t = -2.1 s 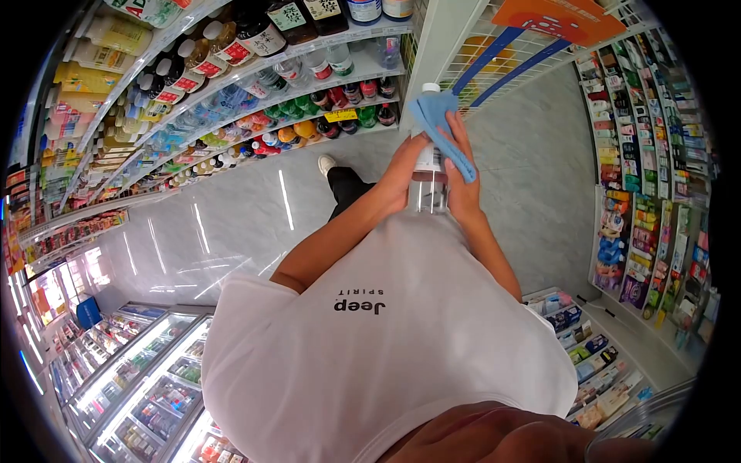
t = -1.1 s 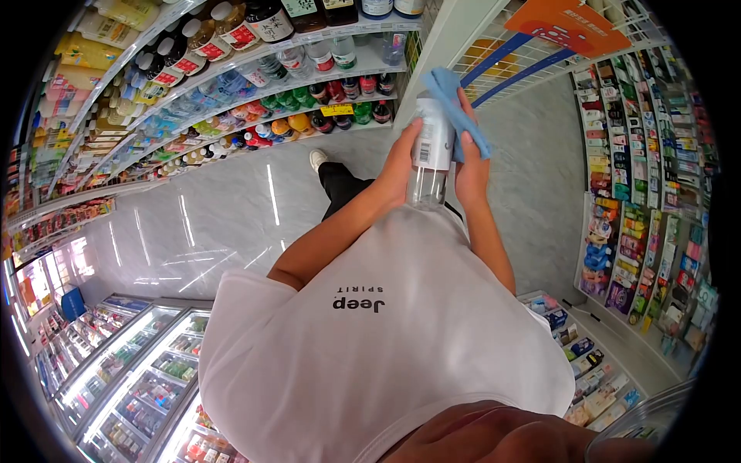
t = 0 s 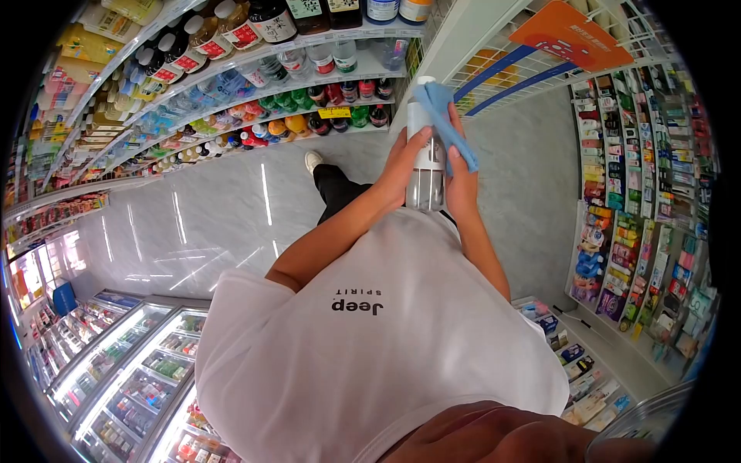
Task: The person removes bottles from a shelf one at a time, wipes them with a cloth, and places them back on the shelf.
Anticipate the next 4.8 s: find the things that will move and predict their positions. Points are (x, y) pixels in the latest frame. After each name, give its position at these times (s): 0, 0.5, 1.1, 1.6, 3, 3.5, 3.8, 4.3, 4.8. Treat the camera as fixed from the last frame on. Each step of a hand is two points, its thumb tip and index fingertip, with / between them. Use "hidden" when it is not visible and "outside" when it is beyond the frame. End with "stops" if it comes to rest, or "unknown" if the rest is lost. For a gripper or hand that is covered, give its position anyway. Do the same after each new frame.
blue cleaning cloth: (446, 119) (439, 178) (435, 179) (451, 144) (477, 128) (483, 171) (479, 181) (476, 187) (475, 191)
white-capped clear bottle: (425, 150) (401, 130) (414, 121) (417, 145) (446, 162) (371, 86) (369, 72) (373, 59) (373, 55)
left hand: (420, 126)/(431, 128) (406, 117)/(399, 110) (437, 150)/(409, 104) (404, 120)/(428, 124) (445, 190)/(441, 156) (389, 97)/(370, 73) (383, 82)/(367, 54) (387, 70)/(368, 43) (385, 64)/(366, 41)
right hand: (455, 143)/(448, 110) (458, 175)/(437, 160) (463, 163)/(435, 148) (461, 165)/(450, 133) (507, 138)/(488, 117) (512, 177)/(499, 164) (505, 183)/(496, 172) (501, 191)/(490, 181) (499, 197)/(489, 186)

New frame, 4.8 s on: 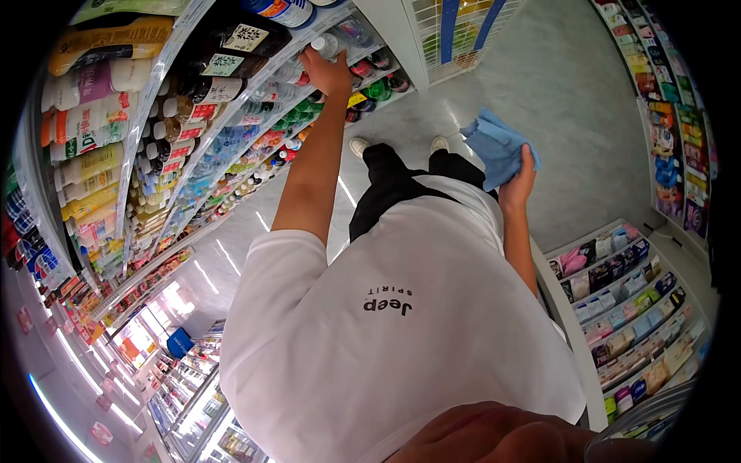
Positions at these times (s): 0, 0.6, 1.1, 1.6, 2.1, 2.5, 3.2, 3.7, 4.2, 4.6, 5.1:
blue cleaning cloth: (498, 148) (496, 142) (492, 140) (490, 143) (486, 145) (485, 141) (422, 127) (291, 206) (274, 217) (278, 226) (267, 214)
green-capped water bottle with green label: (308, 61) (308, 61) (308, 61) (308, 61) (308, 61) (315, 75) (331, 148) (315, 180) (317, 196) (310, 193) (323, 210)
left hand: (345, 53)/(311, 44) (342, 50)/(307, 42) (333, 48)/(306, 48) (320, 66)/(288, 67) (316, 67)/(298, 75) (330, 80)/(301, 73) (277, 146)/(294, 122) (258, 173)/(301, 147) (271, 186)/(303, 169) (264, 184)/(293, 169) (275, 191)/(310, 173)
right hand: (527, 147)/(513, 136) (527, 141)/(511, 131) (524, 137)/(508, 127) (522, 139)/(506, 129) (518, 139)/(500, 129) (518, 135)/(501, 126) (444, 115)/(425, 107) (312, 233)/(295, 205) (297, 246)/(281, 233) (296, 253)/(283, 230) (287, 238)/(272, 218)

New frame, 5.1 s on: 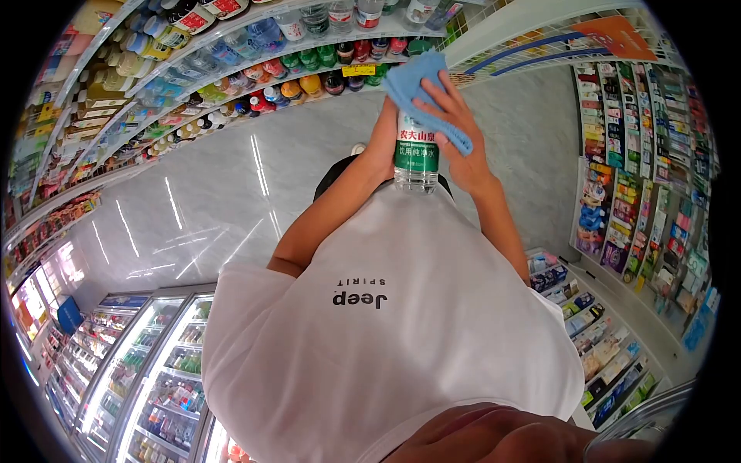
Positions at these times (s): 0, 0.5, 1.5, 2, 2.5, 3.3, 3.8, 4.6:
blue cleaning cloth: (421, 95) (435, 89) (437, 85) (415, 150) (451, 80) (456, 88) (423, 139) (442, 99)
green-capped water bottle with green label: (417, 132) (428, 134) (424, 140) (420, 114) (435, 139) (438, 146) (424, 116) (432, 144)
left hand: (394, 86)/(428, 91) (404, 87)/(436, 92) (404, 90)/(440, 108) (396, 83)/(436, 92) (421, 98)/(451, 111) (423, 106)/(452, 115) (404, 91)/(435, 99) (415, 102)/(441, 106)
right hand: (437, 131)/(419, 103) (444, 120)/(429, 92) (447, 114)/(431, 89) (424, 201)/(403, 187) (461, 105)/(443, 85) (464, 112)/(448, 90) (428, 188)/(410, 171) (445, 126)/(434, 107)

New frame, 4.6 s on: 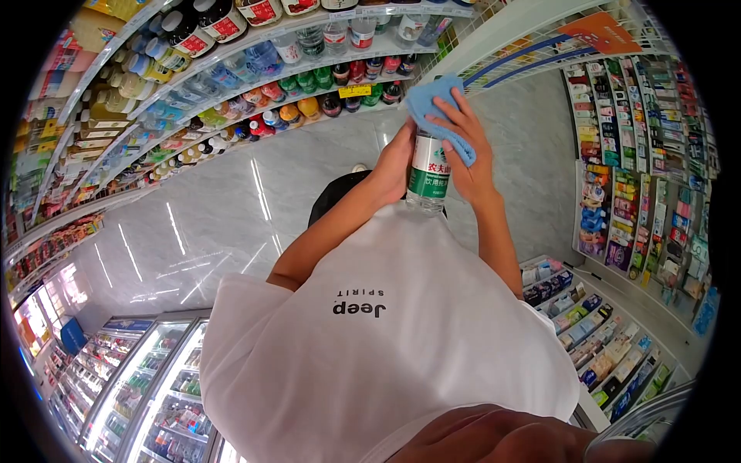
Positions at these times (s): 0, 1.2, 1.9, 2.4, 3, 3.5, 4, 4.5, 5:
blue cleaning cloth: (439, 113) (452, 114) (440, 123) (435, 114) (423, 176) (436, 128) (458, 160) (424, 186) (421, 184)
green-capped water bottle with green label: (432, 159) (435, 158) (433, 158) (427, 154) (417, 130) (430, 165) (413, 120) (441, 140) (449, 150)
left hand: (413, 118)/(439, 121) (419, 126)/(448, 136) (416, 123)/(441, 121) (407, 117)/(432, 115) (399, 117)/(438, 122) (410, 129)/(433, 124) (399, 97)/(405, 94) (458, 165)/(427, 114) (454, 173)/(456, 128)
right hand: (444, 140)/(432, 121) (458, 141)/(449, 115) (441, 161)/(424, 142) (438, 144)/(424, 122) (431, 217)/(415, 206) (443, 157)/(427, 141) (483, 154)/(452, 128) (448, 147)/(427, 135) (445, 145)/(426, 134)

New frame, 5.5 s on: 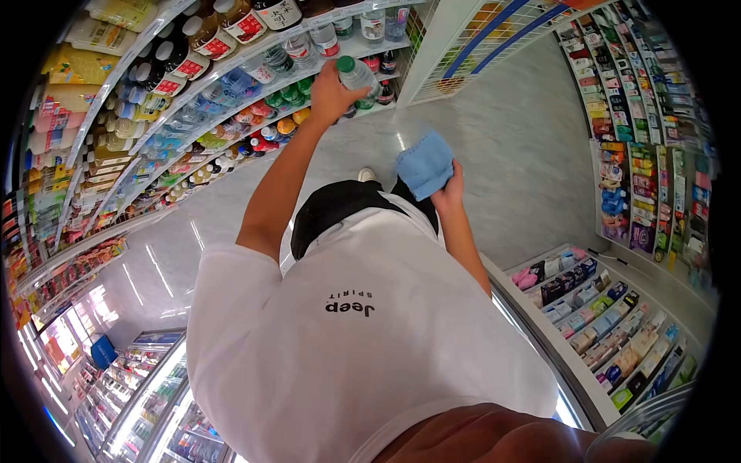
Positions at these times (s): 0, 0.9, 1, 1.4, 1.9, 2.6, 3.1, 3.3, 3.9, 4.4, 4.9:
blue cleaning cloth: (425, 164) (458, 180) (458, 179) (453, 177) (450, 177) (444, 175) (439, 174) (437, 173) (440, 174) (430, 147) (367, 110)
green-capped water bottle with green label: (358, 78) (351, 34) stops
red-capped water bottle with red label: (325, 41) (325, 41) (325, 41) (325, 41) (325, 41) (327, 42) (321, 41) (322, 44) (315, 58) (334, 118) (385, 171)
left hand: (367, 90)/(348, 62) (359, 42)/(341, 21) (359, 41)/(341, 20) (356, 40)/(336, 25) (347, 39)/(333, 25) (334, 33)/(316, 49) (335, 44)/(307, 40) (335, 48)/(309, 40) (327, 60)/(304, 48) (283, 84)/(320, 74) (356, 114)/(391, 120)
right hand: (454, 159)/(437, 148) (485, 181)/(472, 167) (486, 181)/(473, 166) (480, 178)/(467, 164) (478, 176)/(463, 162) (472, 173)/(457, 159) unknown

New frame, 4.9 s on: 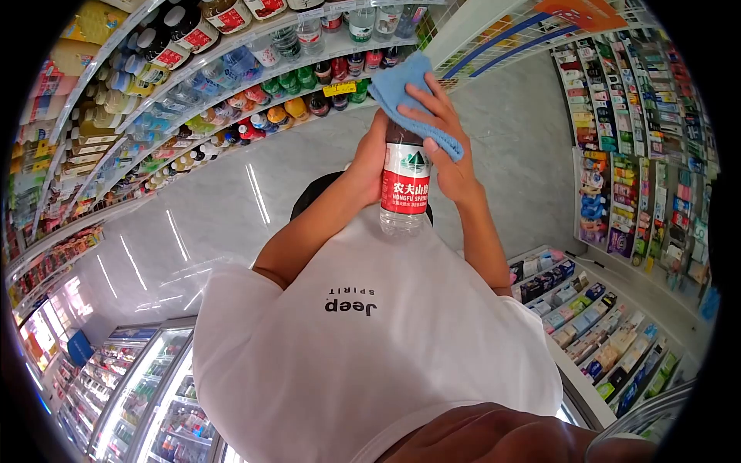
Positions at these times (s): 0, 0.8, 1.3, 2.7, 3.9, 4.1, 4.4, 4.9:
blue cleaning cloth: (411, 101) (405, 140) (425, 107) (451, 111) (408, 169) (405, 187) (475, 167) (433, 113)
red-capped water bottle with red label: (406, 164) (405, 157) (421, 181) (411, 168) (414, 148) (410, 140) (404, 149) (419, 176)
left hand: (385, 104)/(417, 114) (386, 96)/(425, 105) (409, 127)/(440, 140) (399, 116)/(435, 135) (394, 116)/(432, 124) (389, 106)/(428, 122) (383, 107)/(421, 125) (410, 128)/(436, 143)
right hand: (424, 138)/(403, 110) (419, 192)/(393, 164) (437, 129)/(419, 110) (478, 104)/(457, 80) (413, 228)/(395, 212) (414, 254)/(394, 235) (536, 164)/(503, 137) (440, 137)/(425, 113)

